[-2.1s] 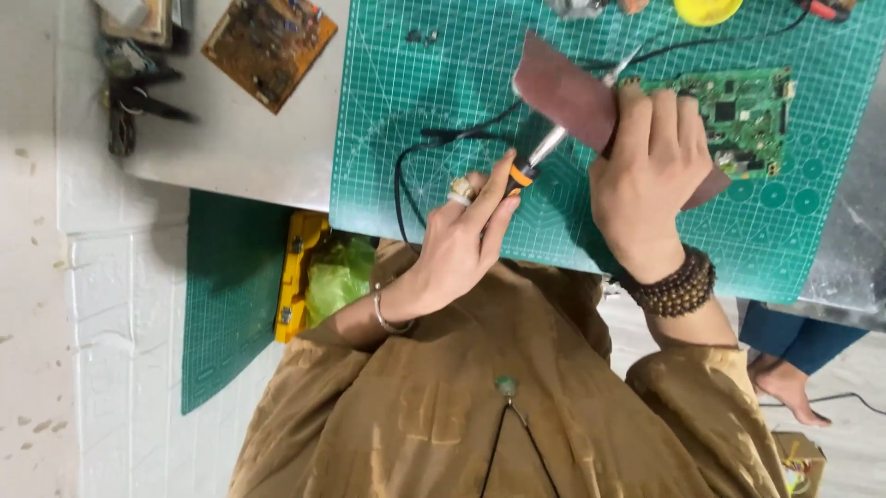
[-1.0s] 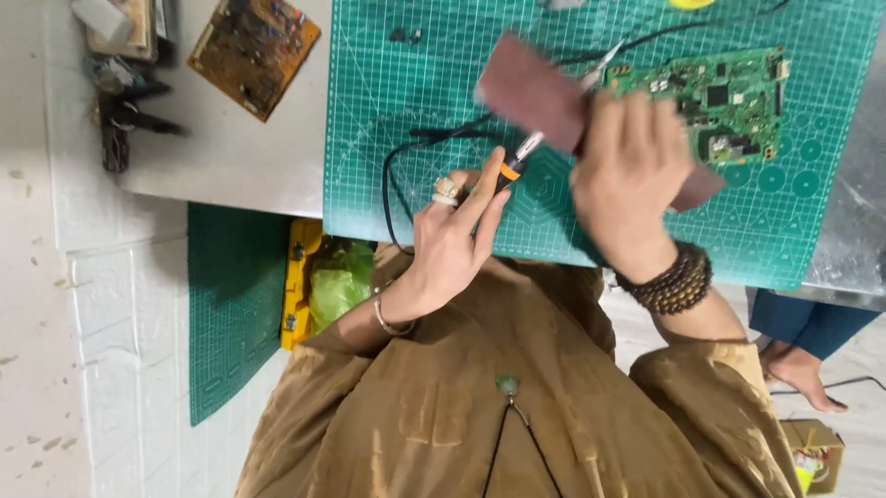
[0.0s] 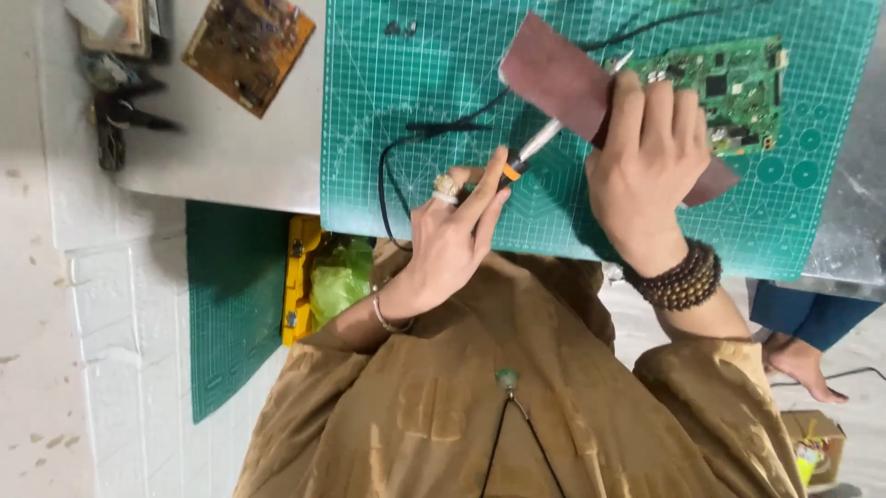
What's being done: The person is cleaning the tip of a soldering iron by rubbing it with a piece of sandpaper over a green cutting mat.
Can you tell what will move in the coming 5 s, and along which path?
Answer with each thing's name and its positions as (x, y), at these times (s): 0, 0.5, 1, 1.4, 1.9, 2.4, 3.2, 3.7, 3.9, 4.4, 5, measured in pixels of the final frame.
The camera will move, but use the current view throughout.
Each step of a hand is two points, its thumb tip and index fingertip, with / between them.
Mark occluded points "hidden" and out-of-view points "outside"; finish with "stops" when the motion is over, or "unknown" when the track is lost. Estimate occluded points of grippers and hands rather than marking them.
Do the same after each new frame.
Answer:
soldering iron with black and orange handle: (516, 163) (514, 158) (517, 165) (515, 161) (516, 167) (515, 164) (520, 170) (519, 169) (529, 174) (528, 169) (533, 178)
reddish-brown sandpaper strip: (609, 111) (703, 93) (677, 107) (689, 111) (656, 113) (643, 113) (642, 115) (663, 109) (654, 91) (639, 92) (636, 95)
left hand: (502, 191)/(501, 155) (496, 188)/(498, 150) (500, 189)/(500, 155) (497, 184)/(501, 154) (503, 193)/(502, 153) (497, 191)/(503, 148) (505, 201)/(508, 155) (502, 196)/(517, 157) (513, 199)/(532, 161) (513, 194)/(530, 157) (518, 203)/(534, 163)
right hand: (656, 108)/(628, 84) (671, 120)/(745, 30) (635, 133)/(688, 121) (679, 149)/(668, 67) (638, 131)/(635, 151) (603, 118)/(594, 138) (606, 109)/(608, 124) (653, 125)/(702, 60) (659, 80)/(693, 50) (638, 99)/(642, 69) (610, 98)/(632, 93)

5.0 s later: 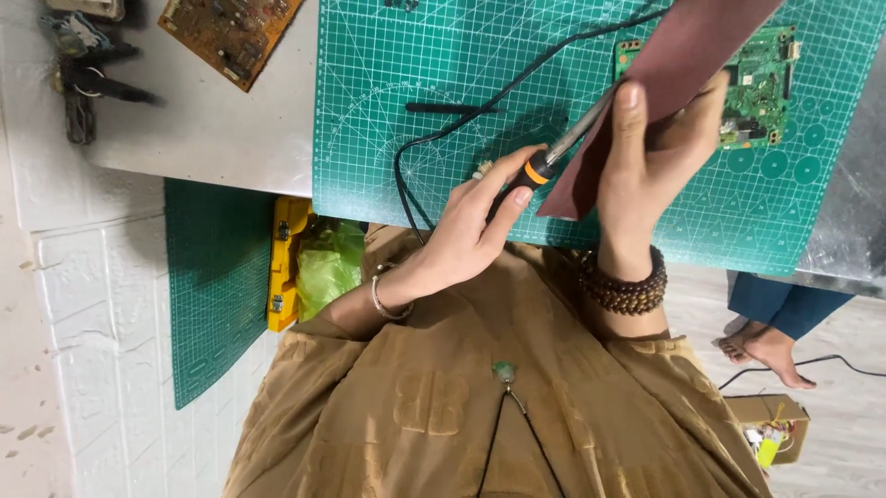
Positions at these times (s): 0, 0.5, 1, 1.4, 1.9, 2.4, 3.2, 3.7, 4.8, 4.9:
soldering iron with black and orange handle: (541, 166) (547, 174) (542, 168) (526, 161) (519, 166) (514, 167) (518, 161) (519, 157) (513, 148) (514, 151)
reddish-brown sandpaper strip: (662, 80) (708, 76) (682, 76) (620, 69) (615, 79) (589, 92) (589, 136) (586, 124) (552, 144) (582, 124)
left hand: (526, 192)/(542, 150) (526, 201)/(549, 157) (522, 199)/(538, 151) (507, 189)/(526, 145) (496, 194)/(518, 150) (493, 197)/(510, 155) (501, 191)/(512, 145) (503, 186)/(518, 137) stops
right hand: (635, 83)/(656, 78) (683, 84)/(777, 34) (644, 88)/(693, 104) (576, 109)/(626, 114) (576, 115)/(622, 117) (545, 150)/(598, 136) (633, 136)/(619, 101) (631, 147)/(615, 100) (590, 148)/(570, 107) (607, 132)/(601, 103)

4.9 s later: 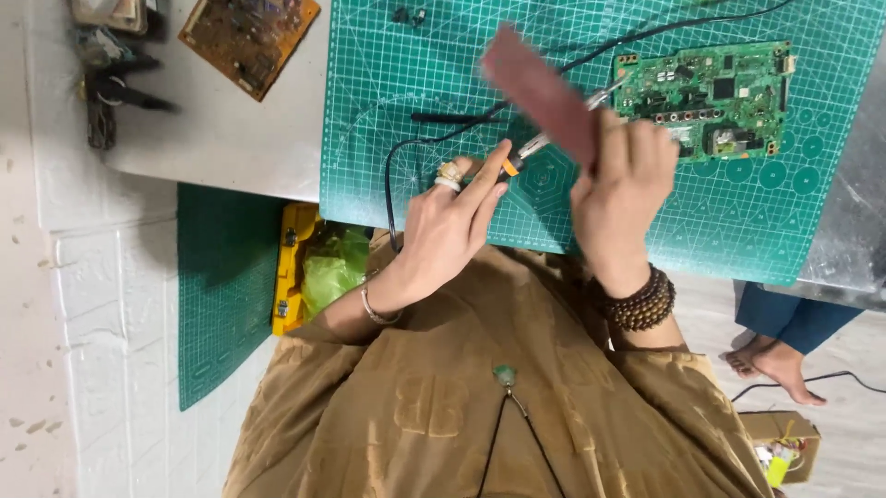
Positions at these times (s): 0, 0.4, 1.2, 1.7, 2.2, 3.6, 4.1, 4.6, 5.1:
soldering iron with black and orange handle: (515, 160) (517, 171) (515, 172) (512, 178) (518, 179) (509, 175) (511, 175) (515, 179) (507, 178)
reddish-brown sandpaper strip: (581, 136) (559, 163) (563, 161) (552, 165) (562, 157) (557, 159) (557, 149) (573, 130) (558, 161)
left hand: (501, 189)/(515, 144) (502, 200)/(508, 161) (496, 199)/(507, 165) (497, 190)/(517, 196) (492, 198)/(516, 165) (482, 189)/(513, 166) (492, 190)/(522, 185) (497, 196)/(526, 170) (492, 197)/(521, 174)
right hand: (606, 143)/(599, 115) (603, 173)/(579, 131) (603, 171)/(591, 130) (596, 172)/(575, 125) (600, 173)/(596, 130) (610, 167)/(582, 121) (599, 171)/(586, 110) (603, 162)/(604, 111) (599, 160)/(575, 124)

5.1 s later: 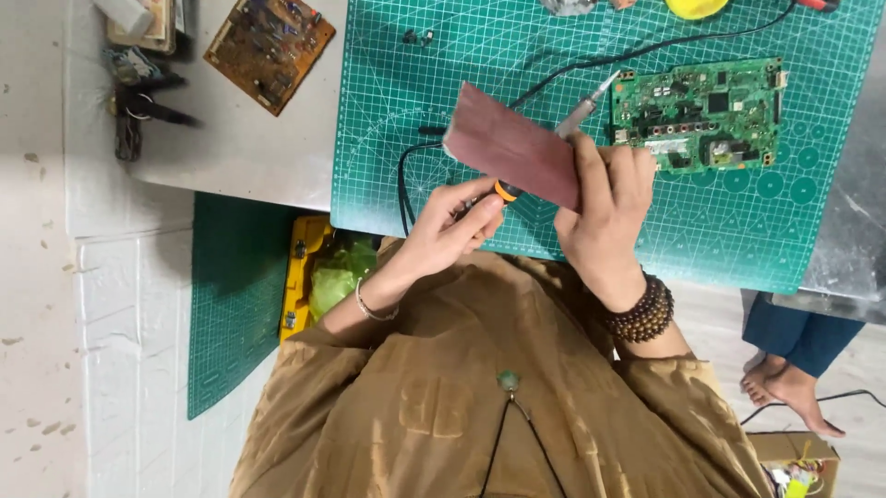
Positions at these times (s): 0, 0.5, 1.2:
reddish-brown sandpaper strip: (558, 169) (661, 99) (602, 91)
left hand: (495, 203)/(523, 181) (493, 196)/(514, 162) (499, 195)/(518, 161)
right hand: (597, 168)/(574, 133) (631, 156)/(621, 161) (581, 132)/(572, 137)

